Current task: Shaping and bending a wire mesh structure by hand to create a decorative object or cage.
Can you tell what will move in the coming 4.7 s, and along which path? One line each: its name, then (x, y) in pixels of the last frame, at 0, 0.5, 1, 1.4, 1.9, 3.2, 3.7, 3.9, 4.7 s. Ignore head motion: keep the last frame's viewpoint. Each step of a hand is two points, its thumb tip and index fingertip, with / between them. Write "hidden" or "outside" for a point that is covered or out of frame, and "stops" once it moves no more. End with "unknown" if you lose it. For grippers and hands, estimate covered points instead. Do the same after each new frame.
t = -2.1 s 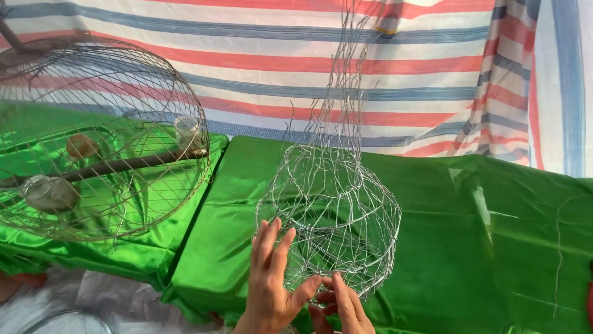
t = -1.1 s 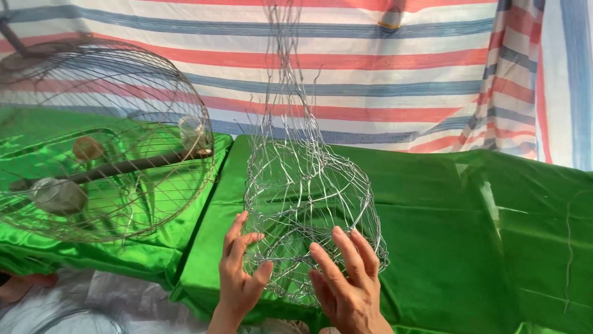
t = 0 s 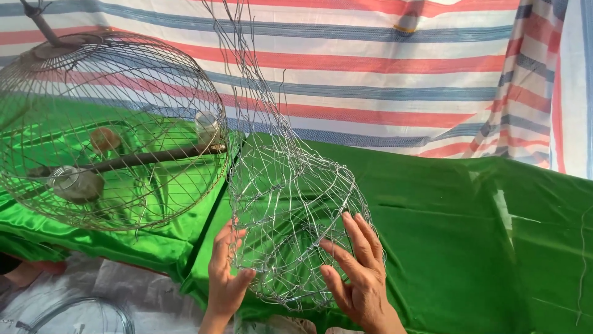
silver wire mesh cage: (298, 223) (320, 226) (332, 236) (328, 237) (328, 235) (336, 235) (352, 231) (348, 233) (339, 242)
left hand: (256, 270)/(246, 232) (272, 272)/(260, 231) (303, 283)/(278, 228) (339, 270)/(325, 236) (342, 272)/(325, 238) (325, 266)/(322, 240) (313, 267)/(317, 255) (303, 265)/(307, 249) (316, 280)/(296, 241)
right hand: (323, 265)/(319, 244) (343, 279)/(344, 258) (322, 296)/(337, 259) (360, 290)/(367, 268) (350, 279)/(352, 258) (392, 258)/(394, 234) (387, 291)/(392, 267) (368, 291)/(379, 268) (366, 279)/(380, 251)

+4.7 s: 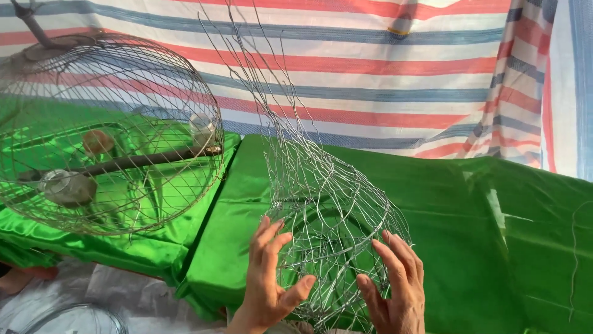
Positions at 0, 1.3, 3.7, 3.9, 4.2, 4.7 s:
silver wire mesh cage: (334, 237) (325, 240) (320, 224) (319, 227) (316, 227) (322, 232)
right hand: (361, 272)/(375, 244) (347, 245)/(354, 221) (343, 269)/(354, 246) (343, 270)/(354, 247) (342, 274)/(354, 251) (343, 281)/(356, 256)

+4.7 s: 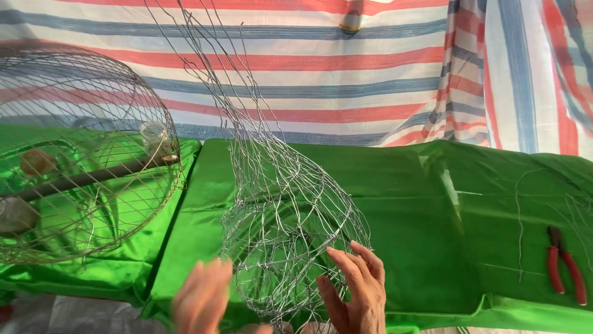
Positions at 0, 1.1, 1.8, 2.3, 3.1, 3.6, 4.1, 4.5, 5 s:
silver wire mesh cage: (293, 232) (302, 226) (310, 228) (308, 230) (300, 232) (303, 235) (307, 232) (300, 229) (301, 229)
left hand: (280, 315)/(233, 265) (282, 286)/(255, 236) (285, 264)/(259, 224) (287, 268)/(252, 225) (293, 281)/(235, 223) (299, 282)/(245, 223) (290, 277)/(246, 219) (286, 271)/(242, 215) (272, 270)/(236, 214)
right hand: (318, 278)/(328, 252) (332, 279)/(340, 254) (328, 269)/(329, 251) (324, 269)/(325, 251) (303, 280)/(301, 263) (325, 275)/(331, 255) (304, 285)/(312, 252) (327, 265)/(333, 231) (359, 235)/(362, 210)

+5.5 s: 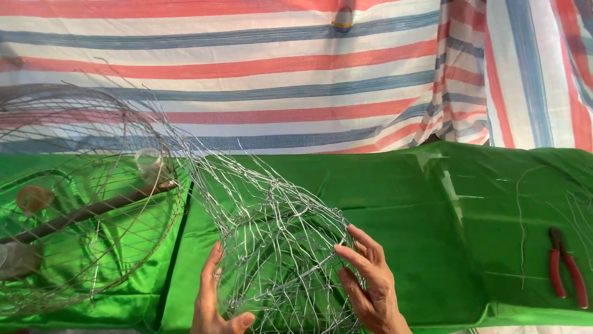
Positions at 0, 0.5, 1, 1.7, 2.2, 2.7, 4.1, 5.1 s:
silver wire mesh cage: (285, 260) (294, 259) (303, 250) (316, 244) (313, 245) (312, 247) (314, 252) (308, 253)
left hand: (257, 314)/(222, 250) (256, 316)/(225, 247) (260, 312)/(240, 231) (278, 275)/(262, 232) (308, 282)/(302, 258) (307, 286)/(301, 261) (299, 294)/(296, 272) (275, 298)/(274, 278)
right hand: (341, 274)/(334, 250) (355, 262)/(356, 233) (368, 277)/(366, 245) (338, 279)/(356, 248) (335, 285)/(350, 252) (341, 292)/(352, 253) (355, 279)/(359, 245) (369, 275)/(366, 253)

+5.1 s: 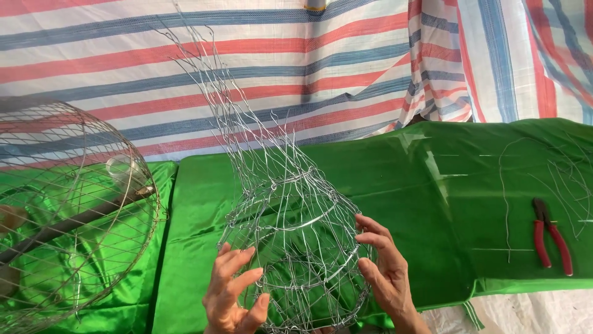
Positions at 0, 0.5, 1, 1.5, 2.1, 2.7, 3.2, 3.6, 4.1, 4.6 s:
silver wire mesh cage: (295, 249) (305, 247) (301, 250) (299, 253) (304, 252) (297, 252) (287, 256) (276, 256) (275, 259) (273, 265)
left hand: (266, 297)/(262, 277) (250, 276)/(249, 259) (248, 255)/(234, 239) (253, 233)/(238, 217) (287, 251)/(246, 209) (270, 251)/(267, 223) (274, 257)/(250, 233) (275, 266)/(240, 240) (267, 268)/(239, 241) (268, 277)/(275, 227)
right hand: (357, 263)/(353, 242) (338, 278)/(342, 253) (334, 284)/(338, 261) (335, 290)/(340, 268) (316, 304)/(321, 275) (313, 305)/(313, 279) (291, 317)/(293, 289) (314, 289)/(322, 253) (309, 293)/(313, 263) (298, 269)/(285, 240)

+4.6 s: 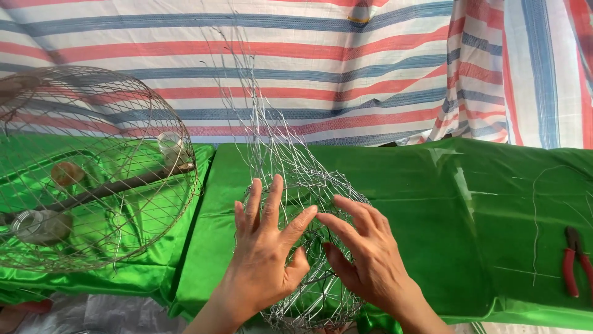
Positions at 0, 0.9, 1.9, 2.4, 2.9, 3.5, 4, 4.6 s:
silver wire mesh cage: (308, 241) (311, 244) (312, 261) (289, 275) (286, 265) (315, 233) (331, 186) (326, 173)
left hand: (301, 253)/(314, 207) (302, 240)/(309, 221) (290, 263)/(287, 228) (205, 323)/(188, 265) (221, 328)/(216, 272) (248, 292)/(239, 231) (308, 238)/(271, 186) (296, 192)/(268, 170)
right hand: (330, 249)/(322, 219) (328, 244)/(327, 237) (375, 300)/(390, 258) (355, 312)/(372, 266) (361, 294)/(375, 248) (397, 261)/(404, 229) (400, 200)/(392, 181) (391, 203)/(403, 182)

